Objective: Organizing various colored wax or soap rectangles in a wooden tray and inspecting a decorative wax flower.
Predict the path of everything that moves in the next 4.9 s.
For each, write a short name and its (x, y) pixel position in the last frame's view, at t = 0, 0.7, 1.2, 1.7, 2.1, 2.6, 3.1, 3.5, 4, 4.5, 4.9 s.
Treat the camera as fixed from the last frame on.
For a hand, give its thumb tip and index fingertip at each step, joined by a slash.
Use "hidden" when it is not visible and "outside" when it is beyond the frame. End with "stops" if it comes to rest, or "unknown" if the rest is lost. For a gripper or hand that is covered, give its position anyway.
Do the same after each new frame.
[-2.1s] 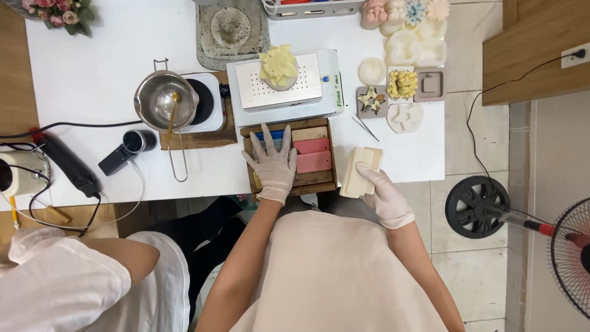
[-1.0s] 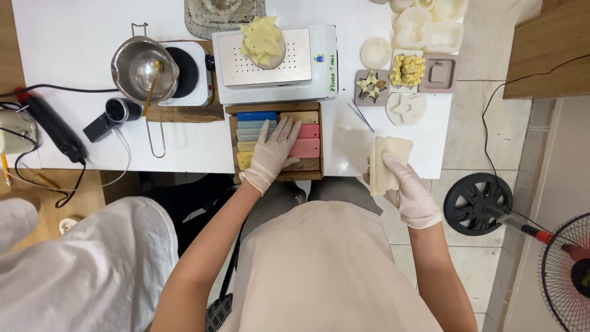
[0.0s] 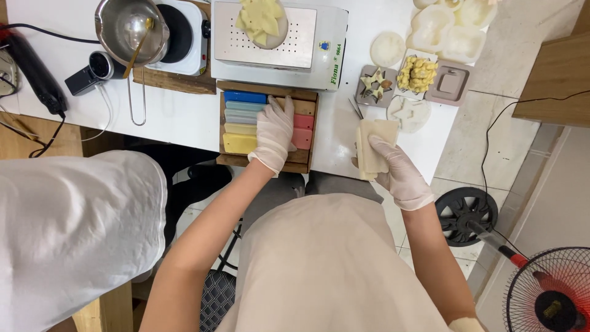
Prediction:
stack of cream wax tablets: (376, 148) (363, 141) (345, 129) (300, 120) (305, 123) (299, 124) (302, 126) (299, 123) (286, 133) (275, 142) (271, 141)
stack of coral and tan wax tablets: (302, 114) (301, 122) (302, 139) (303, 134) (306, 137) (307, 136) (307, 136) (305, 129) (297, 124) (293, 134) (290, 129)
light pink wax tablet: (301, 138) (299, 140) (299, 147) (302, 143) (304, 145) (306, 146) (306, 146) (304, 137) (297, 119) (294, 128) (331, 115)
left hand: (289, 147)/(283, 94) (298, 149)/(284, 95) (287, 150)/(290, 135) (294, 149)/(282, 124) (300, 149)/(282, 103) (303, 149)/(277, 102) (305, 149)/(285, 103) (299, 148)/(293, 114) (244, 112)/(264, 88) (260, 115)/(287, 98) (259, 108)/(277, 96)
right hand: (374, 138)/(364, 132) (361, 138)/(352, 126) (341, 123)/(338, 114) (303, 127)/(299, 107) (302, 137)/(302, 114) (297, 131)/(295, 112) (300, 127)/(301, 117) (310, 155)/(306, 118) (291, 141)/(289, 122) (273, 151)/(314, 97) (319, 119)/(323, 108)

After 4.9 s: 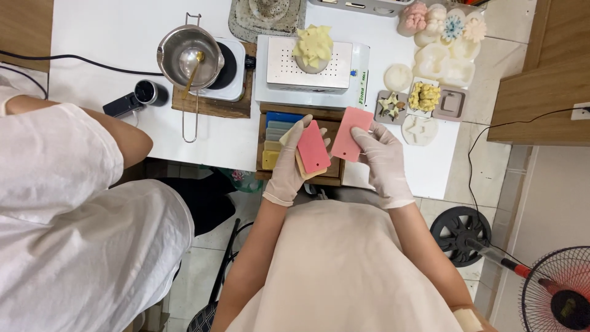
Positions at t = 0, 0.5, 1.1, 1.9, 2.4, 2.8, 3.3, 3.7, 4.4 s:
stack of cream wax tablets: (307, 155) (305, 155) (315, 168) (314, 171) (322, 176) (327, 127) (314, 138) (316, 126) (315, 132)
stack of coral and tan wax tablets: (313, 149) (308, 151) (331, 151) (335, 154) (341, 162) (327, 129) (313, 142) (314, 132) (313, 135)
light pink wax tablet: (352, 134) (314, 145) (343, 153) (340, 158) (347, 168) (329, 138) (317, 152) (317, 142) (315, 146)
left hand: (300, 126)/(310, 118) (299, 137)/(311, 115) (325, 156)/(331, 134) (344, 171)/(331, 127) (350, 182)/(336, 134) (300, 167)/(288, 156) (305, 174)/(295, 166) (305, 172)/(294, 164) (300, 174)/(290, 164)
right hand: (353, 132)/(353, 125) (331, 157)/(332, 137) (323, 189)/(333, 120) (350, 155)/(352, 121) (355, 168)/(323, 167) (328, 150)/(329, 132) (319, 161)/(320, 131) (320, 151)/(318, 115) (314, 158)/(313, 120)

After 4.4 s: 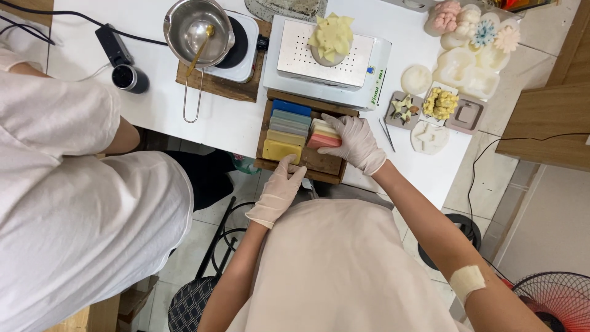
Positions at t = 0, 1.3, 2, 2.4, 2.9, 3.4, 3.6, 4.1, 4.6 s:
light pink wax tablet: (323, 143) (319, 149) (321, 149) (317, 157) (317, 163) stops
left hand: (304, 170)/(294, 156) (304, 174)/(294, 160) (303, 176)/(292, 161) (302, 177)/(292, 162) (304, 179)/(294, 164) (336, 139)/(318, 112) (341, 137)/(316, 107) (346, 132)/(308, 107) (332, 126)/(310, 105)
right hand: (320, 154)/(325, 114) (322, 159)/(324, 120) (320, 159)/(318, 131) (318, 167)/(316, 129) (320, 167)/(323, 132) (348, 131)/(358, 116) (348, 140)/(359, 118) (351, 151)/(363, 135) (350, 152)/(362, 132)

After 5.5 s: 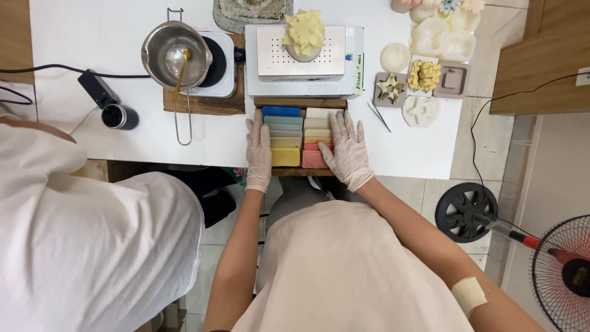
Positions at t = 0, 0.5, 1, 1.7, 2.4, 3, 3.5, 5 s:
left hand: (267, 128)/(258, 111) (267, 127)/(255, 108) (267, 128)/(255, 108) (272, 130)/(261, 109) (274, 131)/(260, 110) (274, 134)/(259, 112) (295, 148)/(281, 120) (249, 140)/(222, 130)
right hand: (320, 145)/(334, 114) (316, 143)/(336, 121) (313, 132)/(336, 114) (319, 132)/(326, 107) (318, 120)/(336, 110) (330, 138)/(334, 110) (315, 157)/(312, 122) (351, 132)/(365, 111)

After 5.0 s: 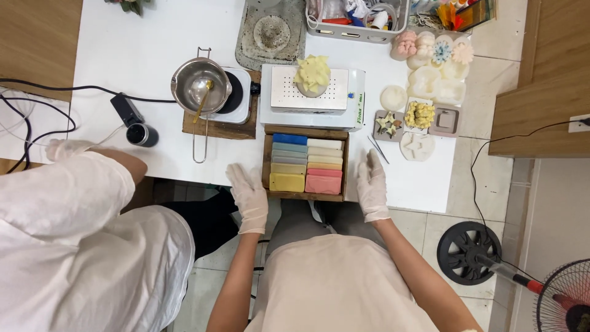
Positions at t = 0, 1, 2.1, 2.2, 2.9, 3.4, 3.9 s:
wooden tray of colored wax tablets: (305, 164) (302, 165) (288, 144) (254, 105) (153, 20) (200, 12) outside
stack of cream wax tablets: (324, 148) (324, 148) (325, 106) (291, 58) (181, 5) outside outside
stack of coral and tan wax tablets: (324, 169) (324, 169) (320, 146) (285, 104) (182, 25) (225, 21) (222, 8)
light pink wax tablet: (324, 184) (324, 184) (315, 177) (280, 143) (178, 41) (221, 38) (219, 24)
left hand: (260, 171)/(237, 161) (270, 187)/(268, 187) (261, 183)/(264, 169) (219, 152)/(226, 144) (144, 46)/(154, 45) (193, 41)/(199, 42) (196, 25)/(205, 31)
right hand: (355, 166)/(367, 148) (339, 159)/(347, 154) (373, 153)/(363, 140) (371, 138)/(359, 118) (352, 115)/(353, 111) (350, 104)/(353, 102) (327, 89)/(335, 90)

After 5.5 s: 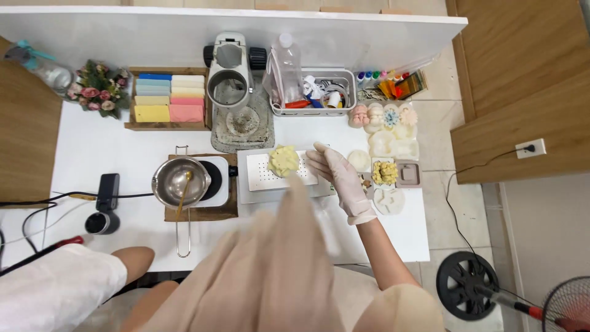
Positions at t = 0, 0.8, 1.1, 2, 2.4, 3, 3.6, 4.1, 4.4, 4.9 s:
yellow wax flower: (284, 160) (293, 166) (297, 167) (262, 162) (262, 165) (275, 144) (287, 150) (285, 158) (285, 162) (275, 154)
right hand: (330, 152)/(316, 146) (323, 148)/(305, 144) (321, 150)/(305, 145) (265, 177)/(259, 149) (301, 133)/(285, 115) (349, 150)/(334, 128) (315, 166)/(320, 133) (305, 172)/(309, 131) (305, 172)/(308, 132) (308, 166)/(317, 124)

